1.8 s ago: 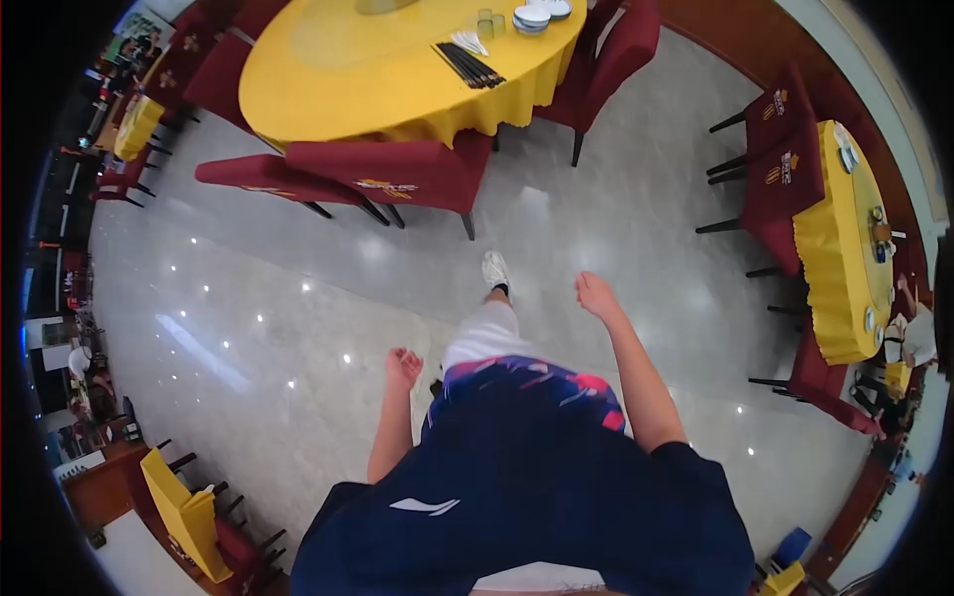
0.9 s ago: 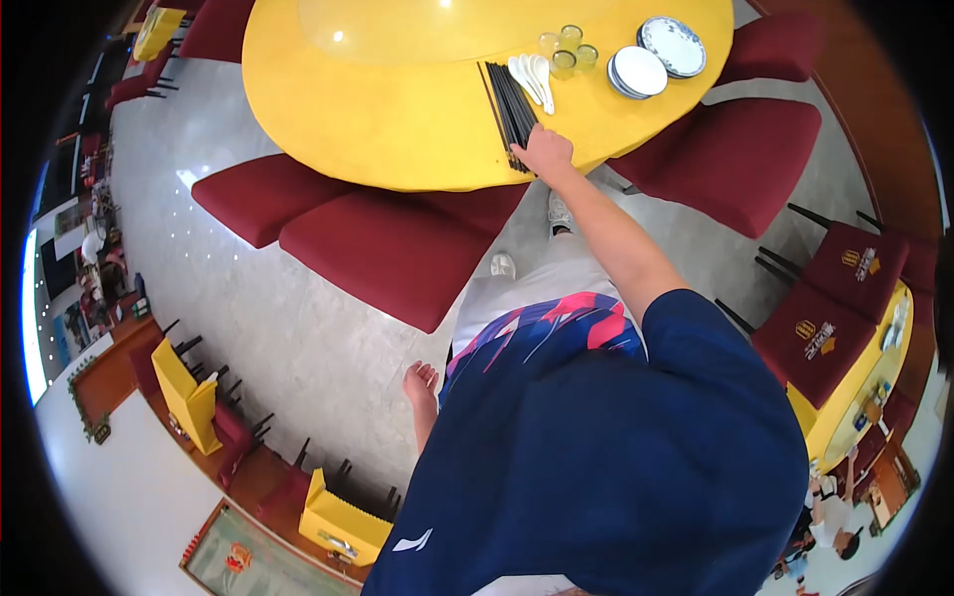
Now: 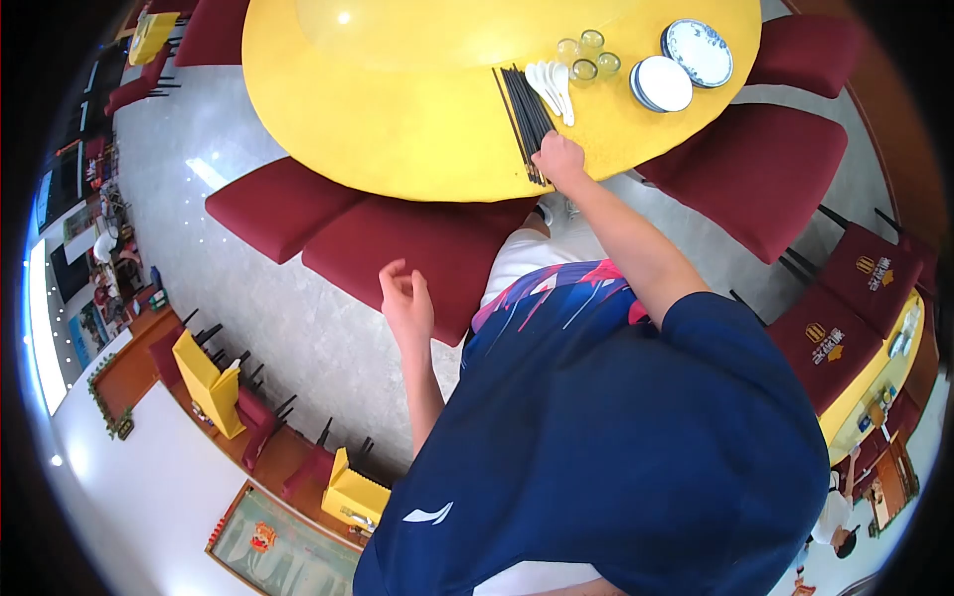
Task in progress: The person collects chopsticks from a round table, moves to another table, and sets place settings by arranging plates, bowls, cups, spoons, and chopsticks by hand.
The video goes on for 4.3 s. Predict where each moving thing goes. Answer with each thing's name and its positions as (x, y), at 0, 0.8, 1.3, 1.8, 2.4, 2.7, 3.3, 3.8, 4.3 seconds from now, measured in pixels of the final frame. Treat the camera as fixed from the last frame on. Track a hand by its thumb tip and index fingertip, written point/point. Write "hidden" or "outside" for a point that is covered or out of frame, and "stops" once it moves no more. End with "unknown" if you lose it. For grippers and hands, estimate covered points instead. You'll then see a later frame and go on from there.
bundle of black chopsticks: (526, 119) (526, 119) (519, 129) (477, 148) (485, 144) (478, 192) (474, 215) (477, 207) (483, 167)
left hand: (416, 272)/(403, 264) (483, 203)/(479, 195) (514, 151)/(514, 144) (482, 151)/(492, 150) (486, 165)/(481, 173) (474, 189)/(481, 201) (486, 227)/(495, 210) (493, 232)/(504, 217) (490, 192)/(498, 175)
right hand: (540, 154)/(552, 149) (537, 151)/(550, 149) (521, 163)/(533, 174) (525, 171)/(538, 177) (567, 168)/(580, 166) (562, 162)/(576, 163) (561, 165)/(573, 159) (557, 190)/(570, 194) (501, 211)/(513, 208)

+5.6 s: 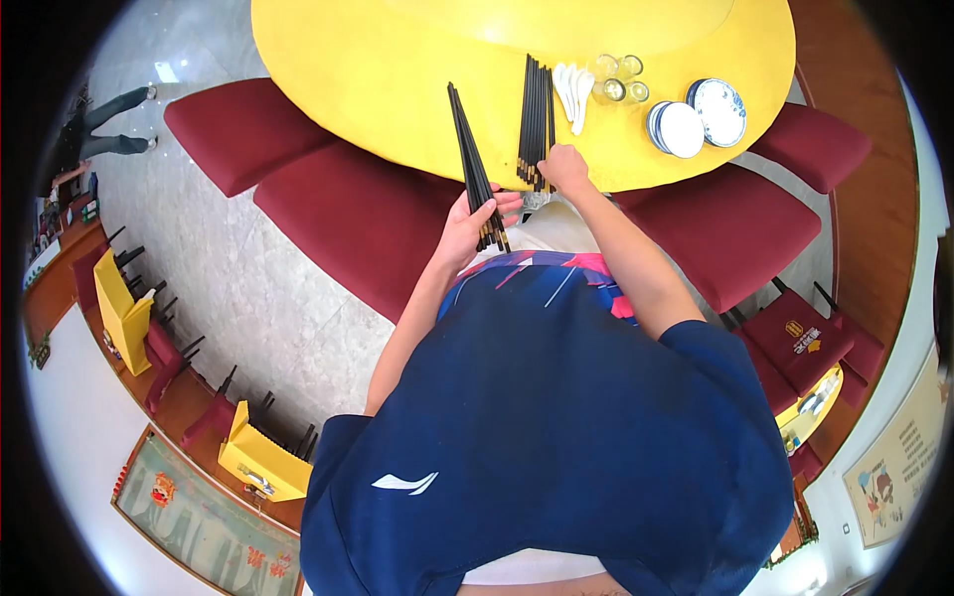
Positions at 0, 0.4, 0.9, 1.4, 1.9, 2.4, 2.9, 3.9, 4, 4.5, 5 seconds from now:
bundle of black chopsticks: (475, 170) (488, 173) (468, 215) (432, 361) (396, 453) (351, 467) (317, 482) (282, 492) (277, 492) (262, 495) (261, 485)
left hand: (493, 198)/(499, 188) (502, 197)/(508, 187) (497, 246)/(495, 230) (456, 381)/(453, 360) (410, 475)/(404, 460) (370, 478)/(367, 471) (333, 475)/(330, 473) (293, 490)/(288, 489) (287, 491)/(284, 488) (265, 492)/(262, 491) (260, 481)/(259, 480)
right hand: (546, 163)/(555, 162) (536, 183)/(545, 195) (499, 259)/(510, 249) (416, 352)/(420, 339) (365, 469)/(371, 467) (323, 485)/(332, 483) (308, 507)/(309, 504) (277, 509)/(277, 507) (273, 509)/(273, 506) (260, 508)/(260, 505) (258, 497)/(257, 497)

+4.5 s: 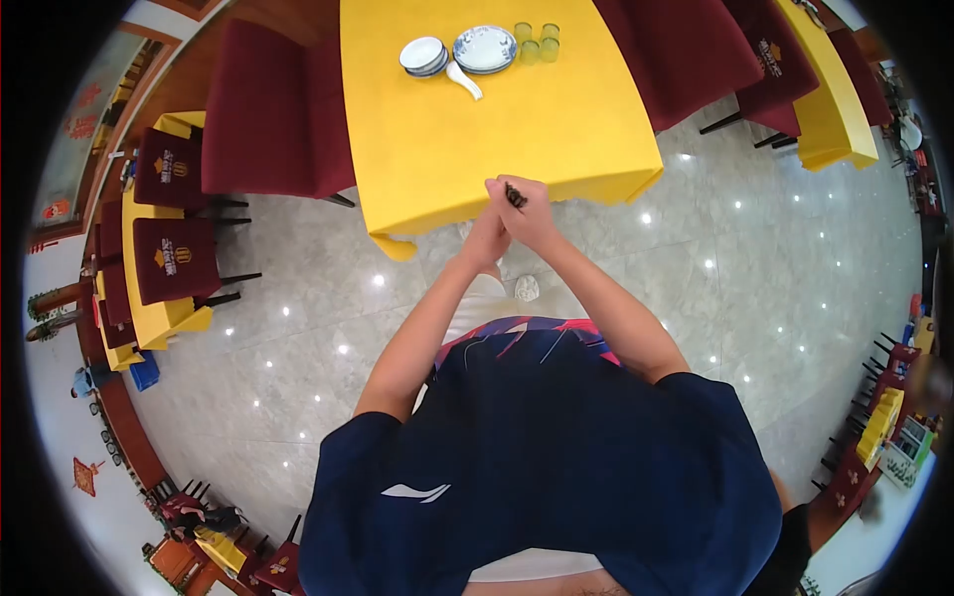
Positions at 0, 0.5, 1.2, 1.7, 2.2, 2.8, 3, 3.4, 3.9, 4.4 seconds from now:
bundle of black chopsticks: (511, 198) (498, 126) (545, 86) stops
blue-and-white floral plate: (484, 48) (484, 48) (484, 48) (484, 48) (484, 48) (484, 48) (482, 48) (481, 48) (438, 108) (341, 126)
left hand: (512, 220)/(521, 205) (506, 130)/(509, 121) (509, 102)/(503, 105) (485, 135)/(488, 141) (433, 162)/(438, 167) (348, 252)/(355, 253) (337, 226)/(344, 226) (300, 220)/(308, 217) (244, 203)/(253, 199) (311, 136)/(312, 150)
right hand: (486, 187)/(503, 200) (482, 99)/(483, 96) (561, 75)/(554, 83) (557, 61)/(556, 81) (533, 88)/(531, 105) (492, 63)/(494, 77) (488, 64)/(488, 80) (492, 58)/(489, 73) (444, 133)/(428, 144) (349, 145)/(338, 160)

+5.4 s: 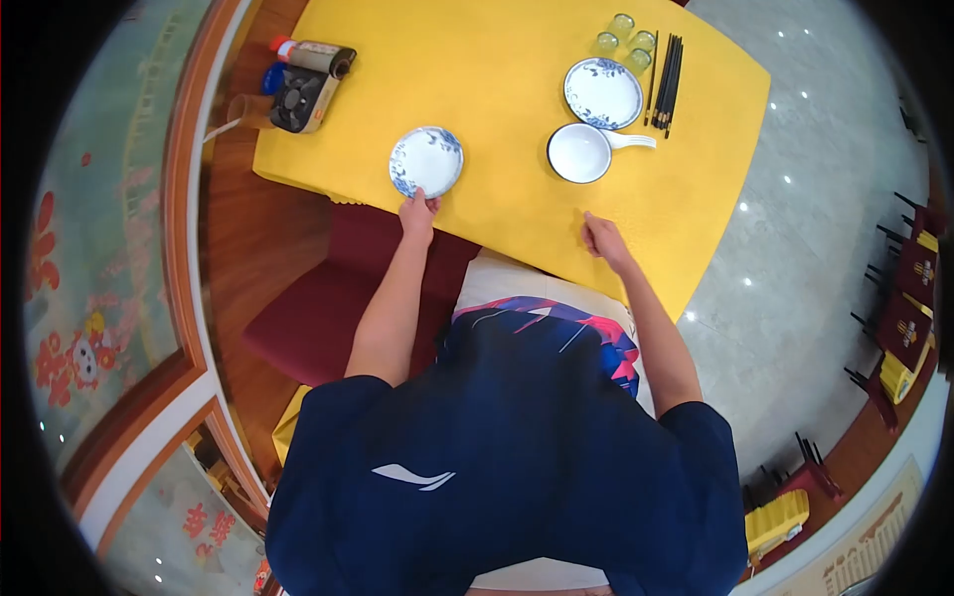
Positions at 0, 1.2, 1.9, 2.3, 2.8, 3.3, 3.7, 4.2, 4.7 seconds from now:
blue-and-white floral plate: (426, 162) (409, 129) stops
blue-and-white floral plate: (604, 92) (603, 93) (542, 169) (537, 223) (554, 210) stops
white bowl with dark rim: (580, 153) (580, 153) (580, 153) (580, 153) (580, 153) (566, 147) (466, 142) (406, 131) (415, 122)
left hand: (419, 187)/(428, 189) (470, 180)/(486, 196) (507, 170)/(514, 186) (512, 233)/(505, 249) (523, 216)/(518, 232) (526, 166)/(527, 184) (447, 156)/(454, 171) (397, 148)/(408, 161) (407, 140)/(418, 155)
right hand: (588, 212)/(587, 236) (626, 117)/(629, 133) (582, 196)/(581, 214) (567, 235)/(570, 249) (603, 191)/(612, 209) (584, 163)/(585, 181) (484, 154)/(492, 170) (599, 150)/(614, 169) (598, 157)/(604, 173)

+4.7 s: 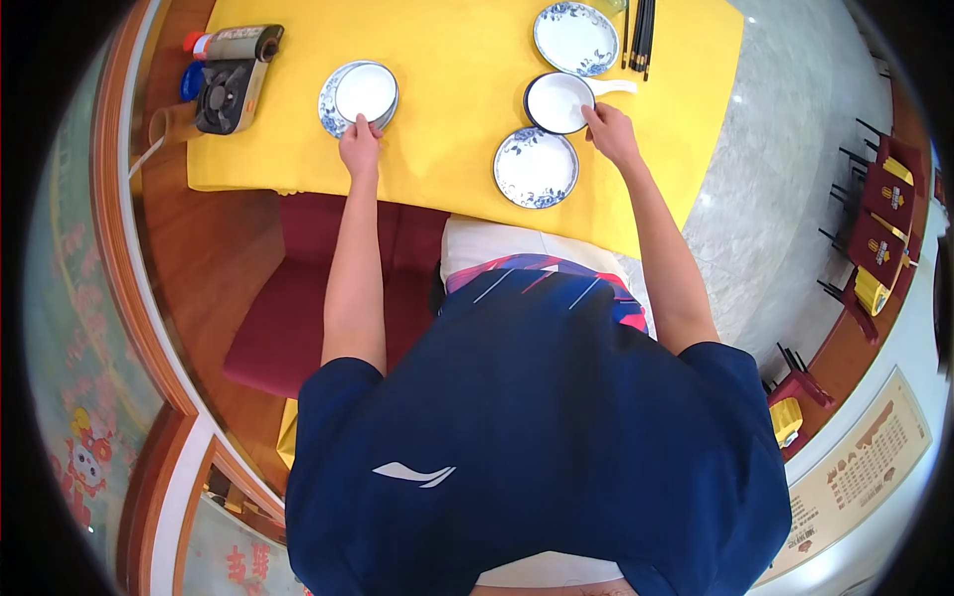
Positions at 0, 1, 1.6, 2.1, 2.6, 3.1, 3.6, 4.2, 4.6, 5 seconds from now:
white bowl with dark rim: (562, 103) (561, 166) stops
small clear glass: (613, 3) (613, 3) (614, 1) (592, 21) (478, 132) (363, 92) stops
small clear glass: outside outside outside outside outside outside outside outside (572, 161) (563, 168)
left hand: (359, 114)/(375, 128) (523, 163)/(517, 182) (446, 184)/(451, 208) (484, 174)/(475, 159) (480, 146)/(475, 114) (381, 95)/(355, 82) (378, 94)/(353, 80) (371, 102)/(349, 85) (372, 104)/(349, 85) (420, 122)/(404, 112)
right hand: (584, 108)/(590, 123) (587, 167)/(595, 181) (604, 6)/(630, 4) (582, 30)/(608, 16) (497, 149)/(512, 125) (566, 70)/(572, 65) outside (570, 6)/outside (572, 174)/(571, 149) (563, 184)/(566, 157)

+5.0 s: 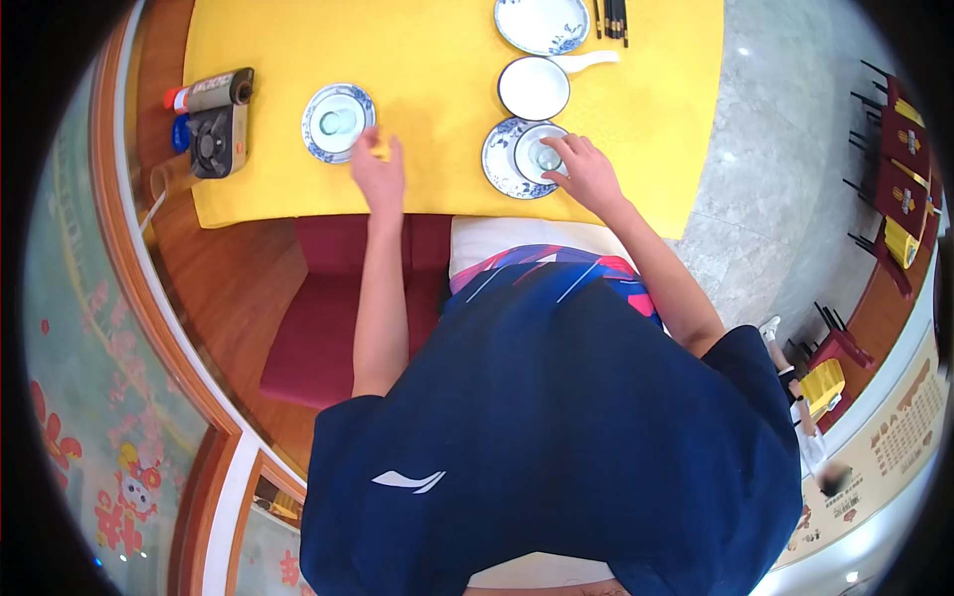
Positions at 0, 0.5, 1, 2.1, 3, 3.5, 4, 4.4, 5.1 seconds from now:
white ceramic spoon: (587, 60) (587, 60) (586, 61) (612, 127) (561, 177) stops
white ceramic spoon: hidden hidden hidden (590, 62) (590, 62) (584, 61) (598, 98) (515, 108) (349, 129)
left hand: (393, 137)/(377, 130) (524, 170)/(517, 179) (516, 169)/(512, 179) (491, 144)/(498, 152) (478, 155)/(485, 161) (455, 177)/(464, 180) (485, 157)/(491, 160) (517, 138)/(516, 134) (355, 147)/(352, 152)
right hand: (550, 173)/(547, 145) (591, 114)/(603, 91) (600, 79)/(610, 64) (609, 168)/(606, 171) (612, 128)/(619, 130) (609, 66)/(610, 62) (622, 121)/(625, 119) (523, 147)/(521, 145) (577, 122)/(582, 127)

